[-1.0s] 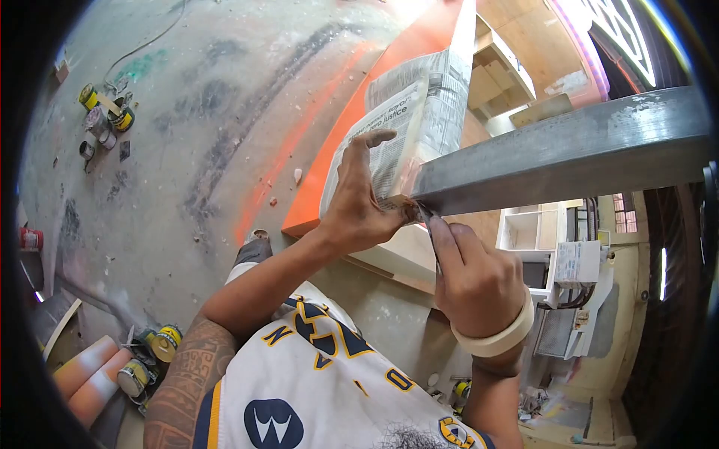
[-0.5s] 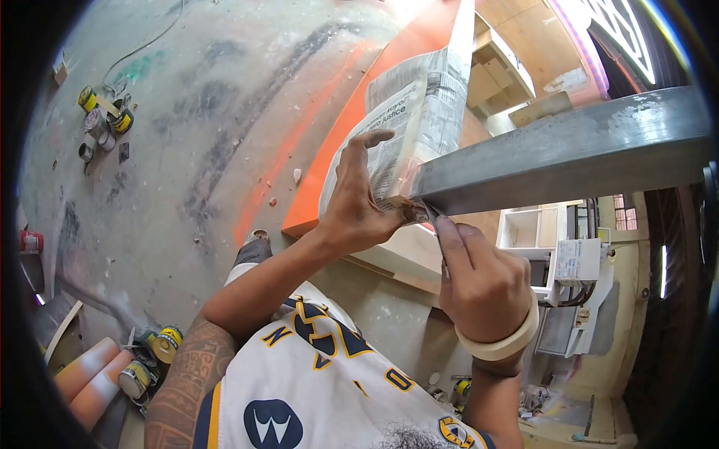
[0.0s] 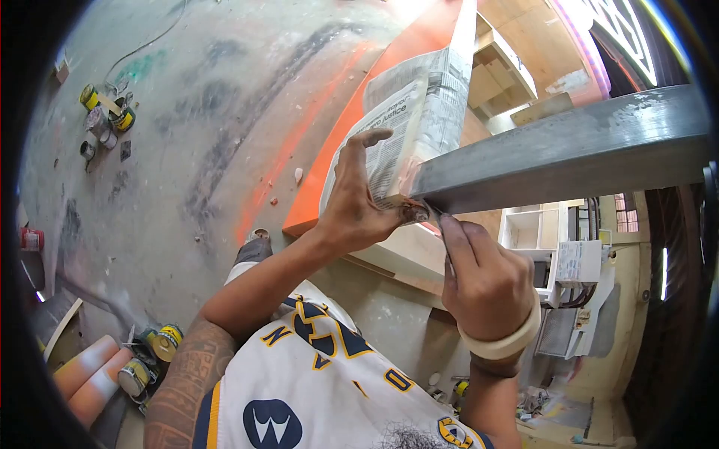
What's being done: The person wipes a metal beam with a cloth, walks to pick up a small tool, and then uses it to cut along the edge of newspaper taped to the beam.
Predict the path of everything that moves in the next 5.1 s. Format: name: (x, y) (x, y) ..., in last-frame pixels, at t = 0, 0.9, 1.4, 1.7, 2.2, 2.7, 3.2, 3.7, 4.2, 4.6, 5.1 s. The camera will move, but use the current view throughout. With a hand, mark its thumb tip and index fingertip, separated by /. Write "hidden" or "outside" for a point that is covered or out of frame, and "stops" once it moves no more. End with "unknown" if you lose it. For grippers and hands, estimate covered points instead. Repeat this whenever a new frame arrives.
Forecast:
small metal utility knife: (440, 230) (455, 239) (450, 242) stops
right hand: (455, 251)/(444, 219) (469, 267)/(465, 233) (468, 270)/(461, 237) (468, 268)/(461, 236) (468, 269)/(467, 239) (467, 277)/(461, 240) (468, 274)/(459, 238) (467, 272)/(463, 247) (466, 266)/(462, 235) (468, 269)/(465, 241) (468, 274)/(459, 236)

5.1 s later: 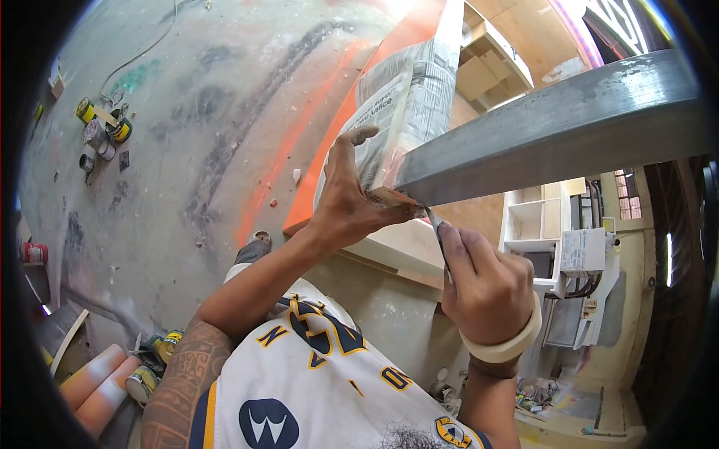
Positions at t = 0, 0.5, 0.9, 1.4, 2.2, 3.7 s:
small metal utility knife: (439, 233) (434, 232) (436, 232) (431, 232) (456, 240) (445, 333)
left hand: (418, 214)/(372, 132) (417, 215)/(371, 132) (416, 215)/(371, 134) (413, 213)/(373, 134) (411, 206)/(364, 118) (412, 228)/(387, 90)
right hand: (459, 265)/(447, 225) (457, 260)/(445, 228) (453, 259)/(442, 226) (455, 263)/(442, 228) (474, 272)/(468, 235) (444, 334)/(447, 322)

